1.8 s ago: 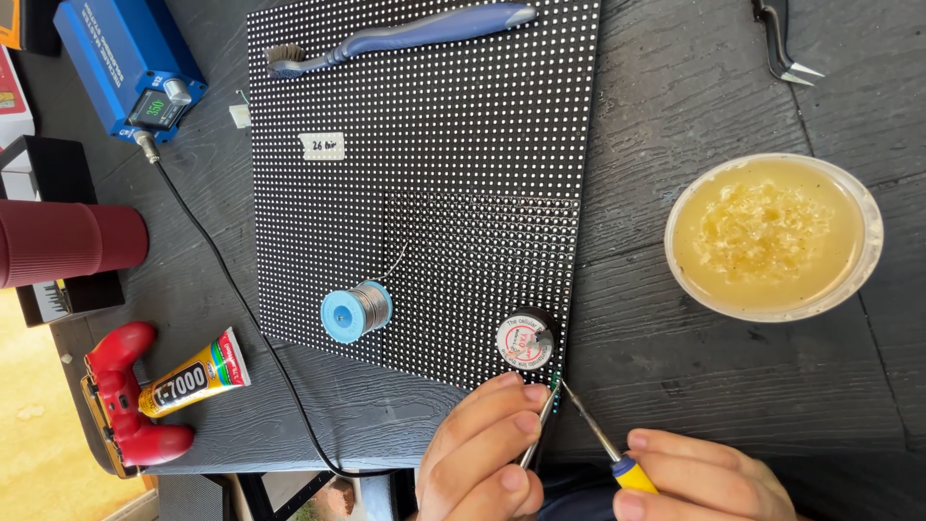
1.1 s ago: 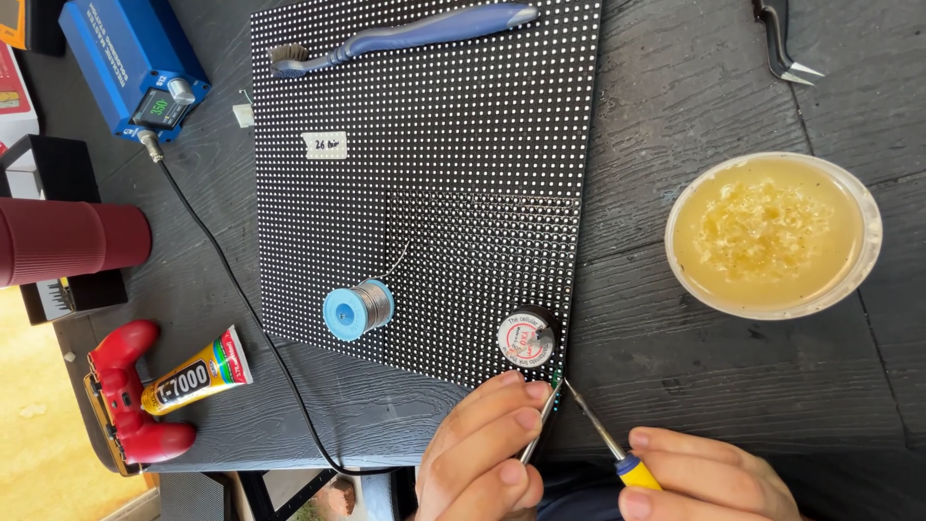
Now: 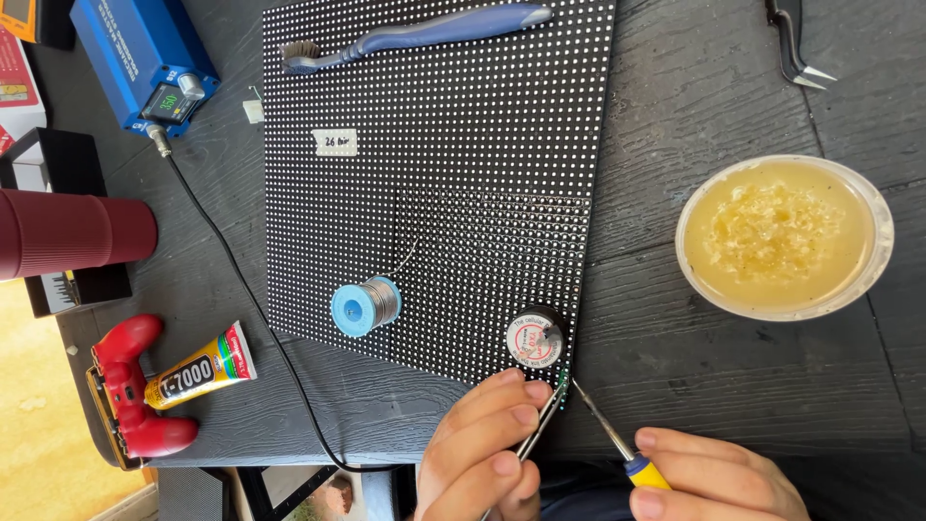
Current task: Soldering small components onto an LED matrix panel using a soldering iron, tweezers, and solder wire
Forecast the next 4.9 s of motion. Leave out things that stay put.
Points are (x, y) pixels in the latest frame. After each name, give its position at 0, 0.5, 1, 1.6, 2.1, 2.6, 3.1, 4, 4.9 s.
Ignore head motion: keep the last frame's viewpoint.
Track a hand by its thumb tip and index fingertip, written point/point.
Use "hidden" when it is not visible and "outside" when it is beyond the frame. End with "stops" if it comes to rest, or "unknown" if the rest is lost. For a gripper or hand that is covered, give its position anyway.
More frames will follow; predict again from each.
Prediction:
left hand: (519, 491)/(512, 462) (511, 490)/(505, 471) (511, 491)/(505, 473) (506, 490)/(501, 471) stops

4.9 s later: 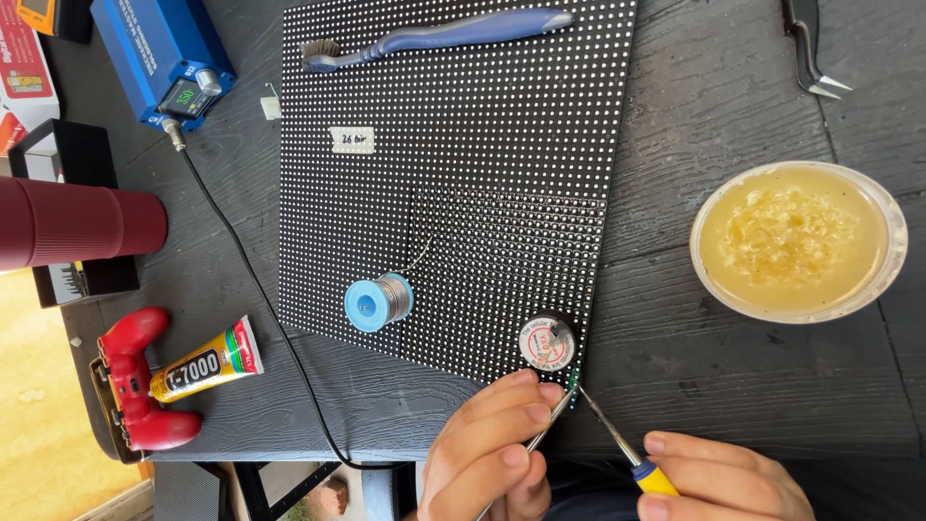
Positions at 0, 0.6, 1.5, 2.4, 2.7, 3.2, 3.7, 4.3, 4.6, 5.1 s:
straight silver tweezers: (531, 446) (530, 445) (529, 445) (519, 450) (519, 449) (518, 451) (514, 452) (510, 452) stops
left hand: (524, 474)/(514, 458) (523, 477)/(511, 462) (525, 470)/(513, 457) (514, 476)/(498, 460) (515, 476)/(499, 460) (515, 470)/(502, 459) (515, 470)/(501, 460) (506, 472)/(498, 459) stops

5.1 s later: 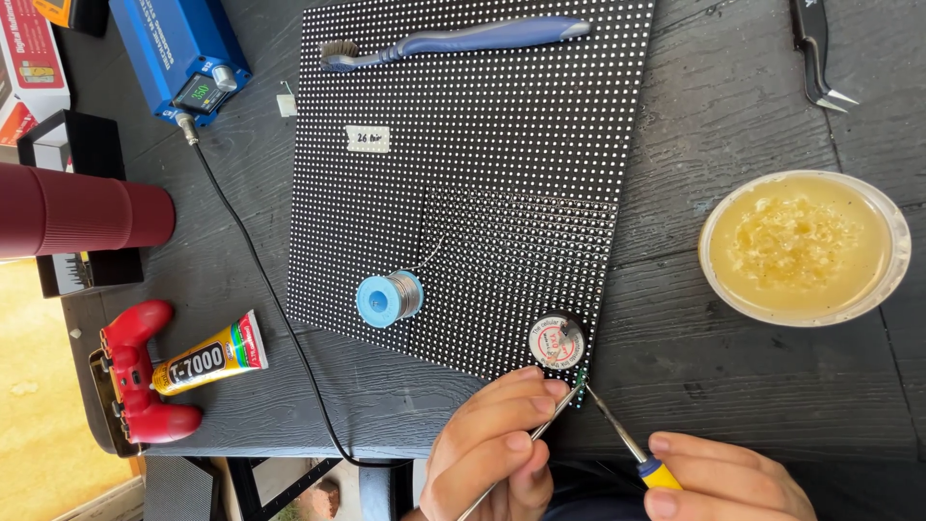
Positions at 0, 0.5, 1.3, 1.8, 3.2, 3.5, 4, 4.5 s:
soldering iron with yellow and blue handle: (657, 475) (656, 474) (657, 478) (654, 475) (655, 477) (656, 478) outside outside
straight silver tweezers: (528, 443) (526, 443) (527, 443) (526, 443) (521, 444) (512, 454) (436, 485) (370, 511)
left hand: (527, 463)/(519, 449) (526, 464)/(519, 448) (525, 465)/(519, 448) (525, 461)/(513, 447) (522, 460)/(510, 447) (516, 468)/(498, 456) (356, 515)/(341, 473) (386, 434)/(307, 377)
right hand: outside/(663, 491) outside/(661, 493) outside/(661, 496) outside/(663, 493) outside/(663, 495) outside/(668, 500) outside outside

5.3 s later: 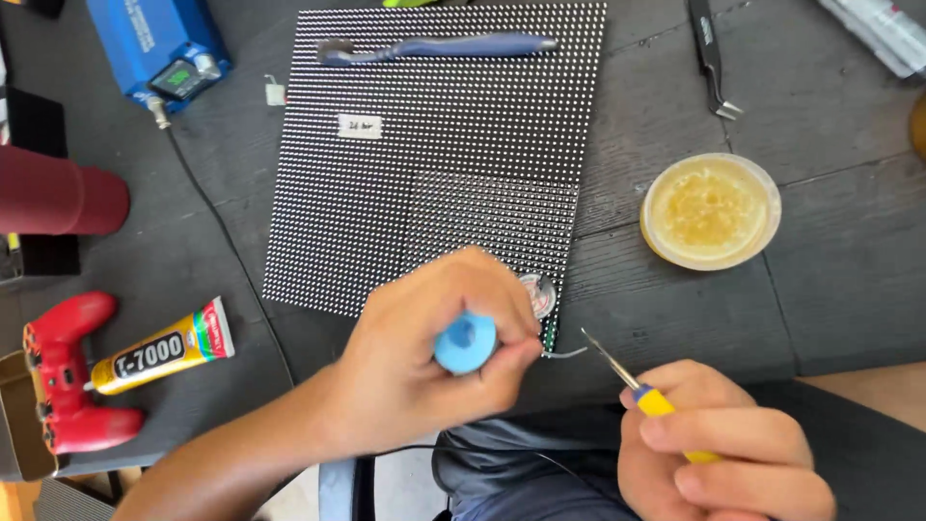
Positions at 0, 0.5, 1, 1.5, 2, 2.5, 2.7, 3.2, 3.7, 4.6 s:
soldering iron with yellow and blue handle: (651, 402) (634, 385) (629, 410) (609, 459) (616, 431) (621, 421) (614, 431) (598, 452) stops
blue spool of solder wire: (466, 342) (448, 372) (468, 376) (487, 386) (465, 373) (476, 372) (482, 370) (487, 378) (491, 378) (495, 377)
left hand: (534, 343)/(513, 344) (543, 334)/(498, 334) (552, 329)/(526, 330) (565, 316)/(538, 324) (562, 313)/(517, 314) (562, 323)/(537, 324) (564, 314)/(542, 323) (570, 310)/(545, 325) stops
right hand: (723, 508)/(699, 482) (641, 422)/(637, 417) (637, 454)/(624, 438) (616, 460)/(594, 453) (618, 466)/(608, 448) (623, 459)/(613, 443) (612, 459)/(612, 443) (632, 460)/(596, 433) (630, 457)/(592, 435) (629, 455)/(587, 441)

